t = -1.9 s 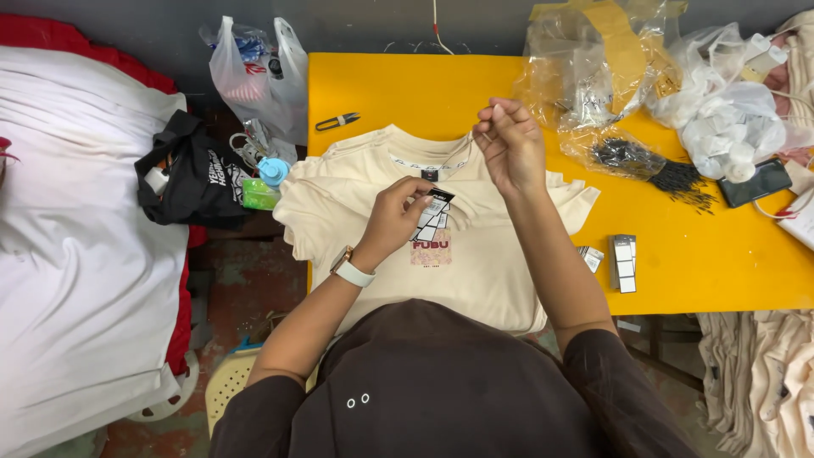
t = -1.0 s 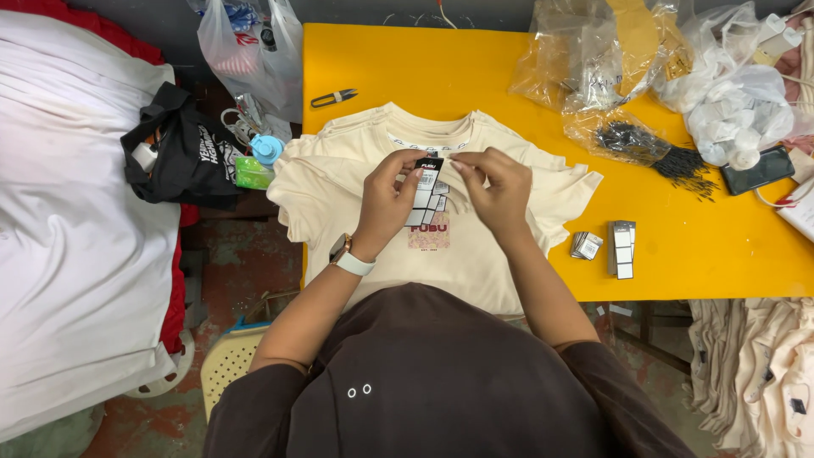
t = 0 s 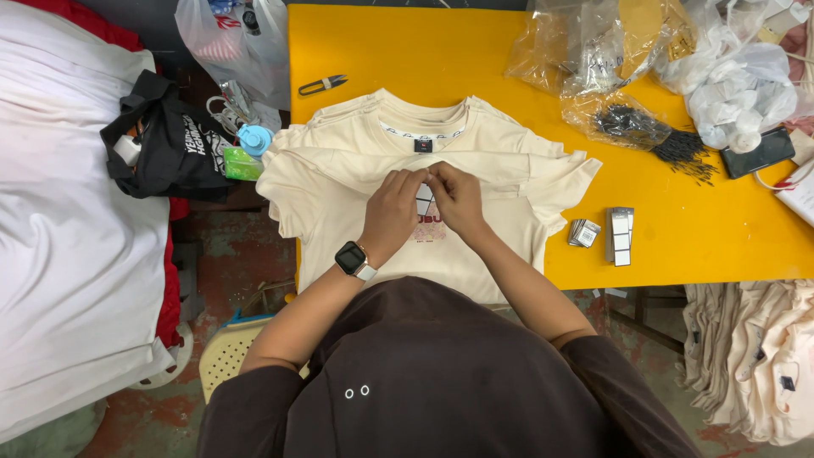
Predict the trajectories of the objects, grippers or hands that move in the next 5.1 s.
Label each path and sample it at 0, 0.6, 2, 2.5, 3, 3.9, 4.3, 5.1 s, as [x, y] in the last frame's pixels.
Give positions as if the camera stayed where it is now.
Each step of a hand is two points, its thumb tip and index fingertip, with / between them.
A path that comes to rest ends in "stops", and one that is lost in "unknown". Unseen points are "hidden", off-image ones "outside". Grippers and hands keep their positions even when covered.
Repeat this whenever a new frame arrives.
black and white hang tags: [424, 184] [382, 186] [407, 188] [412, 192] [416, 190] [416, 190] [416, 191] [415, 199]
thin black tag string: [430, 186] [426, 190] [423, 238] [423, 234] [445, 227] [448, 236] [447, 236] [436, 156]
left hand: [412, 187]/[426, 174] [421, 195]/[425, 196] [410, 177]/[408, 172] [413, 175]/[413, 170] stops
right hand: [429, 174]/[426, 178] [429, 193]/[423, 188] [448, 195]/[450, 193] [441, 191]/[440, 183] [433, 192]/[435, 170] [431, 191]/[430, 171] [429, 190]/[427, 171] [453, 145]/[453, 144]

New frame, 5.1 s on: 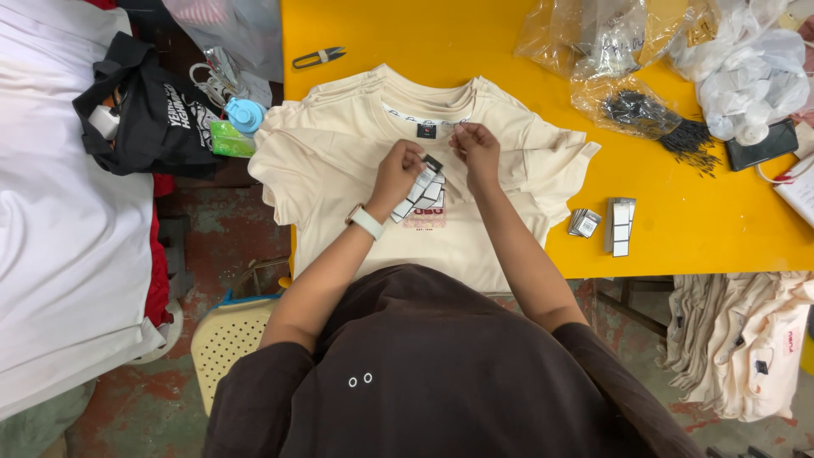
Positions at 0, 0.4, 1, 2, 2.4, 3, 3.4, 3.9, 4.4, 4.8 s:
black and white hang tags: [418, 186] [411, 182] [411, 182] [411, 182] [411, 182] [411, 182] [418, 197] [404, 170] [406, 172] [412, 179]
cream T-shirt: [426, 126] [426, 126] [431, 126] [433, 125] [434, 124] [419, 123] [413, 125] [409, 111] stops
thin black tag string: [440, 140] [442, 143] [437, 139] [438, 134] [437, 136] [426, 149] [434, 145] [421, 131] [420, 136] [428, 150]
left hand: [423, 165]/[422, 152] [420, 142]/[422, 137] [426, 134]/[426, 132] [429, 138]/[427, 134] [430, 138]/[428, 135] [442, 195]/[446, 196] [442, 169]/[447, 169] [418, 133]/[418, 129] [420, 139]/[420, 136] [403, 136]/[408, 133]
right hand: [458, 128]/[458, 127] [449, 137]/[445, 130] [440, 139]/[440, 136] [442, 143]/[448, 118] [442, 139]/[444, 126] [419, 135]/[421, 127] [414, 116]/[411, 112] [423, 123]/[419, 124] [425, 128]/[421, 135] [448, 128]/[450, 125]

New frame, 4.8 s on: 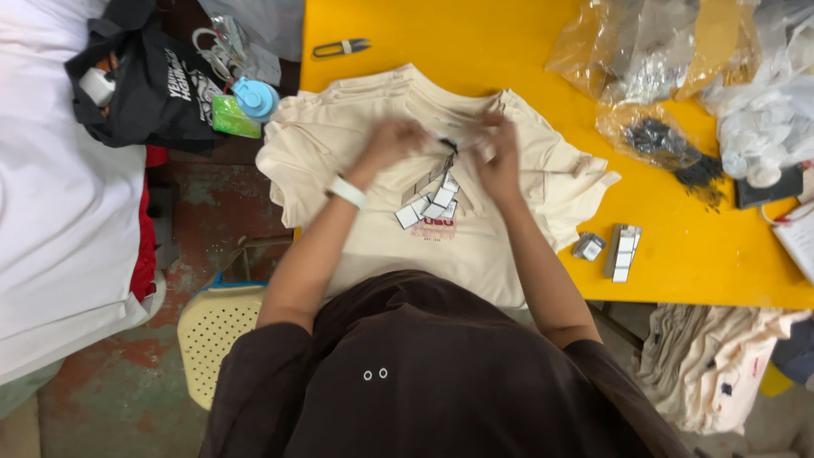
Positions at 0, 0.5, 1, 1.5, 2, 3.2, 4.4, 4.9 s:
black thread snips: [341, 48] [345, 48] [391, 91] [437, 133] [430, 130] hidden hidden [341, 44]
black and white hang tags: [425, 182] [413, 161] [392, 137] [383, 132] [421, 142] [429, 226] stops
cream T-shirt: [443, 135] [443, 135] [443, 135] [443, 135] [443, 135] [450, 158] [462, 172] [448, 187]
left hand: [421, 137]/[426, 134] [338, 57]/[325, 46] [453, 140]/[457, 131] [438, 148]/[432, 138] [416, 157]/[415, 124] [397, 178]/[398, 177] [389, 54]/[379, 39] [390, 196]/[407, 167]
right hand: [472, 138]/[475, 136] [482, 148]/[468, 141] [453, 150]/[457, 140] [461, 144]/[459, 143] [450, 166]/[465, 148] [498, 146]/[504, 128] [485, 213]/[488, 189] [470, 240]/[471, 215]

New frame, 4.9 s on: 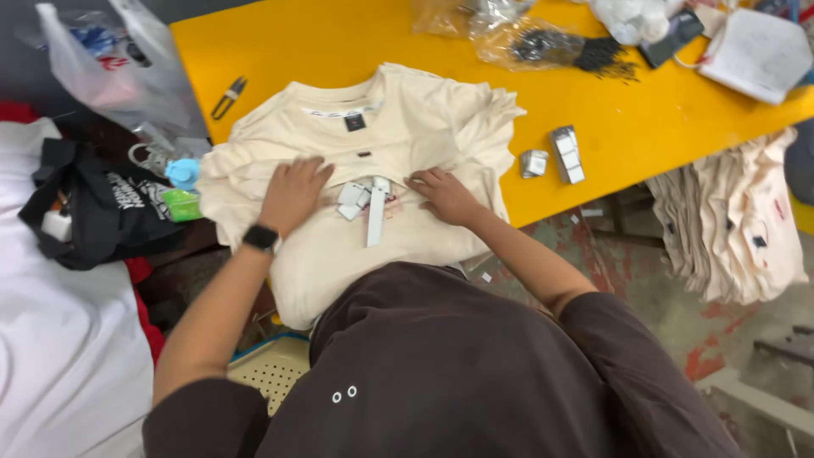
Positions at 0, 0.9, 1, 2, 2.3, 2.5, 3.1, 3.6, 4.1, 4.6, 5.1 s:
black and white hang tags: hidden [548, 170] [551, 175] [572, 141] [602, 124] [610, 118] [569, 129] [554, 157] [500, 168] [405, 217] [324, 210]
thin black tag string: hidden hidden hidden hidden hidden hidden [617, 52] outside [562, 50] [412, 165] [362, 178]
left hand: [331, 201]/[333, 169] [529, 186]/[513, 171] [527, 182]/[516, 177] [537, 151]/[531, 155] [552, 141]/[545, 143] [569, 129]/[560, 135] [509, 141]/[498, 126] [502, 156]/[492, 144] [458, 156]/[447, 145] [398, 180]/[388, 164] [349, 183]/[345, 166]
right hand: [421, 207]/[408, 184] [530, 171]/[531, 164] [539, 158]/[539, 158] [567, 115]/[568, 111] [565, 126]/[568, 117] [572, 117]/[570, 110] [618, 39]/[621, 37] outside [556, 46]/[559, 44] [410, 165]/[409, 163] [362, 173]/[362, 172]

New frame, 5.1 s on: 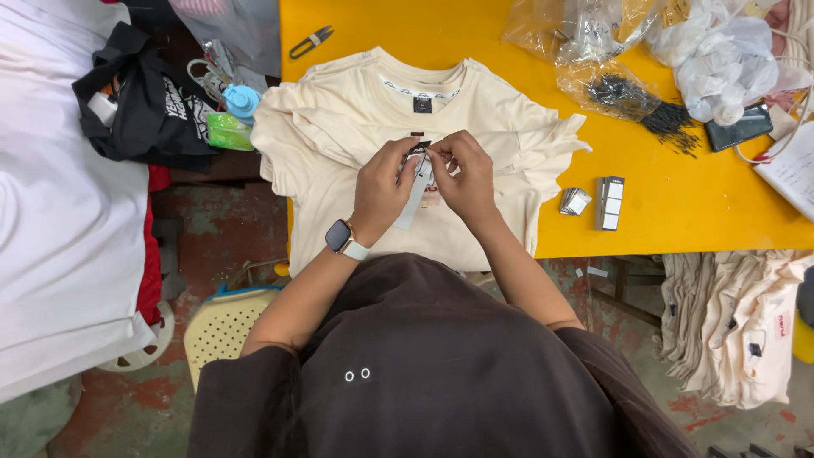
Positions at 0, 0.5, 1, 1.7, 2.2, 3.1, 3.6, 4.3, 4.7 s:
black and white hang tags: [415, 163] [403, 159] [398, 142] stops
cream T-shirt: [422, 106] [422, 106] [422, 106] [429, 102] [428, 102] [415, 109] [406, 108] [409, 87] [409, 87]
thin black tag string: [429, 155] [427, 178] [435, 113] [435, 112] [434, 110] [428, 122] [422, 131] [413, 101] [412, 100]
left hand: [415, 155]/[418, 138] [410, 174]/[417, 173] [411, 133]/[408, 122] [422, 116]/[420, 115] [424, 116]/[423, 114] [427, 162]/[441, 156] [436, 169]/[441, 172] [406, 108]/[409, 105] [408, 110]/[410, 107]
right hand: [430, 150]/[431, 149] [425, 172]/[417, 167] [457, 92]/[458, 91] [443, 116]/[442, 101] [443, 120]/[441, 102] [430, 112]/[432, 100] [409, 105]/[409, 102] [414, 95]/[413, 82] [414, 93]/[413, 86]

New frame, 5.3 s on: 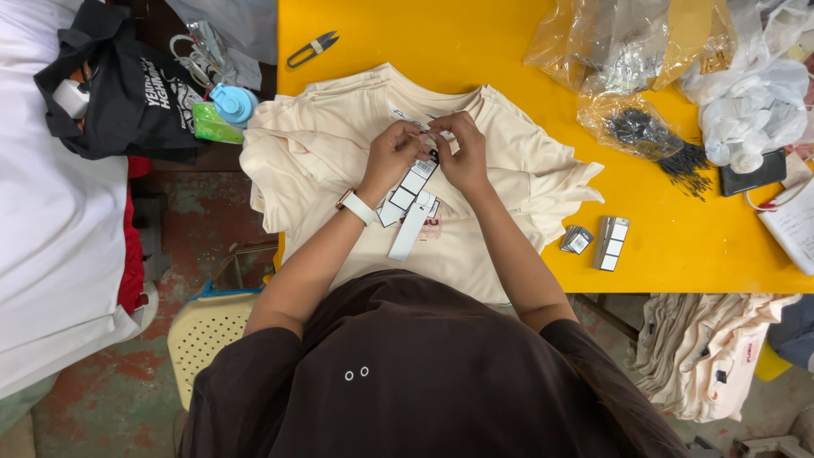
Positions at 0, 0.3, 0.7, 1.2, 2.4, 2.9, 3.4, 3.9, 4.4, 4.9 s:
black and white hang tags: [412, 183] [410, 183] [414, 209] stops
black and white hang tags: hidden hidden hidden hidden [570, 251] [608, 246] [618, 246] [600, 242] [616, 246] [573, 281]
cream T-shirt: [426, 122] [426, 122] [435, 136] [440, 172] [428, 167] stops
thin black tag string: hidden hidden hidden hidden hidden hidden [684, 179] [708, 174] [757, 184] [635, 230]
left hand: [420, 139]/[424, 136] [423, 148]/[425, 150] [429, 162]/[411, 141] [379, 128]/[394, 121] [566, 248]/[563, 245] [595, 250]/[592, 247] [629, 229]/[633, 208] [606, 220]/[610, 205] [614, 238]/[622, 232] [585, 260]/[592, 253]
right hand: [432, 131]/[430, 126] [424, 145]/[424, 143] [492, 104]/[503, 85] [505, 213]/[506, 206] [621, 224]/[635, 207] [624, 226]/[630, 219] [693, 179]/[696, 175] [707, 169]/[715, 168] [777, 171]/[779, 169] [656, 225]/[651, 225]

